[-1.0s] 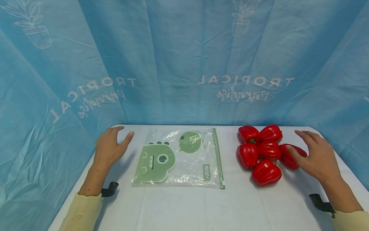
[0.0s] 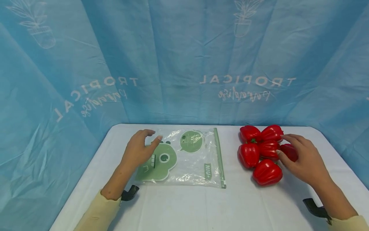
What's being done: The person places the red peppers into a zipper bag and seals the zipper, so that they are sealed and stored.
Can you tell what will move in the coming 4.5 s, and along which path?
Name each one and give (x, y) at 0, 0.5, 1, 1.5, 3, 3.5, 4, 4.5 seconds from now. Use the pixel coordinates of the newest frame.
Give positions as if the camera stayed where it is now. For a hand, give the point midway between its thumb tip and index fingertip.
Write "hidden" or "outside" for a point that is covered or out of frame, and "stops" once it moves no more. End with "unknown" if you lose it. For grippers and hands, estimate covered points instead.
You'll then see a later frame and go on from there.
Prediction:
red bell pepper: (268, 173) (268, 173) (268, 173) (268, 173) (263, 179) (259, 180) (248, 169) (236, 155)
left hand: (154, 134) (176, 139) (199, 146) (218, 151) (210, 153) (208, 150) (207, 148) (208, 144)
right hand: (275, 149) (270, 155) (265, 167) (264, 174) (259, 181) (256, 181) (245, 171) (232, 157)

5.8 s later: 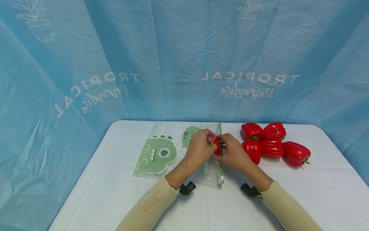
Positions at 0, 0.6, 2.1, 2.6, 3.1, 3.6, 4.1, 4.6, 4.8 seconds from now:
red bell pepper: (251, 152) (251, 152) (251, 152) (251, 152) (250, 154) (250, 155) (243, 154) (237, 150) (232, 150)
right hand: (211, 147) (208, 148) (232, 159) (246, 161) (245, 160) (245, 159) (240, 157) (233, 152) (228, 151)

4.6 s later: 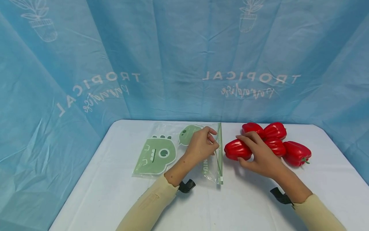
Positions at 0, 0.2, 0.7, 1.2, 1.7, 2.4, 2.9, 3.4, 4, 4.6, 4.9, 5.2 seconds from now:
red bell pepper: (238, 150) (233, 150) (223, 149) (217, 149) (211, 148) hidden hidden hidden hidden hidden hidden hidden
right hand: (234, 151) (228, 151) (220, 149) (217, 151) (213, 148) (208, 145) (210, 149) (219, 151) (242, 152) (264, 152) (267, 152) (267, 152)

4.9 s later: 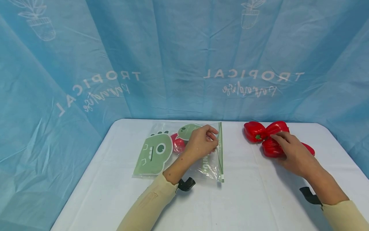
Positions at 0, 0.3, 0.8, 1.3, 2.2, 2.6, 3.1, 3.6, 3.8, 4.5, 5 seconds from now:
red bell pepper: (274, 148) (274, 147) (272, 147) (263, 148) (241, 151) (230, 153) (220, 150) (215, 150) (213, 150) hidden hidden
right hand: (269, 152) (269, 152) (268, 152) (259, 151) (237, 152) (225, 154) (217, 151) (214, 152) (214, 149) (209, 143) (212, 143)

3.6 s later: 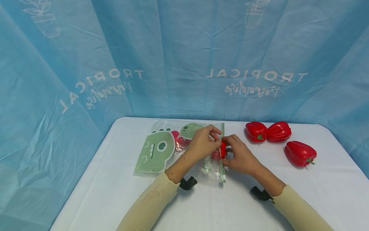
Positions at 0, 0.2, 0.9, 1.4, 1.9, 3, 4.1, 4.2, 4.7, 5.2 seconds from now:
red bell pepper: (300, 153) (300, 153) (300, 153) (300, 153) (300, 153) (300, 153) (300, 153) (300, 153) (293, 149) (282, 149)
right hand: (216, 151) (215, 148) (211, 142) (214, 143) (223, 147) (275, 149) (298, 153) (297, 153) (289, 150) (279, 150)

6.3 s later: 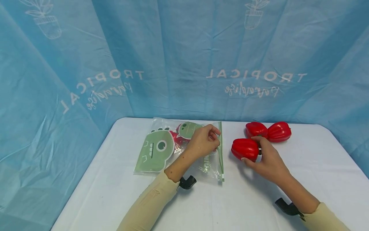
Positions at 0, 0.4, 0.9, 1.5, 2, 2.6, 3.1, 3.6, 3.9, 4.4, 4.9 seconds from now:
red bell pepper: (245, 150) (235, 150) (227, 148) (220, 144) (216, 141) hidden hidden hidden hidden hidden hidden
right hand: (243, 151) (232, 150) (224, 150) (217, 145) (214, 141) (211, 139) (215, 140) (229, 130) (242, 126) (247, 131) (247, 131)

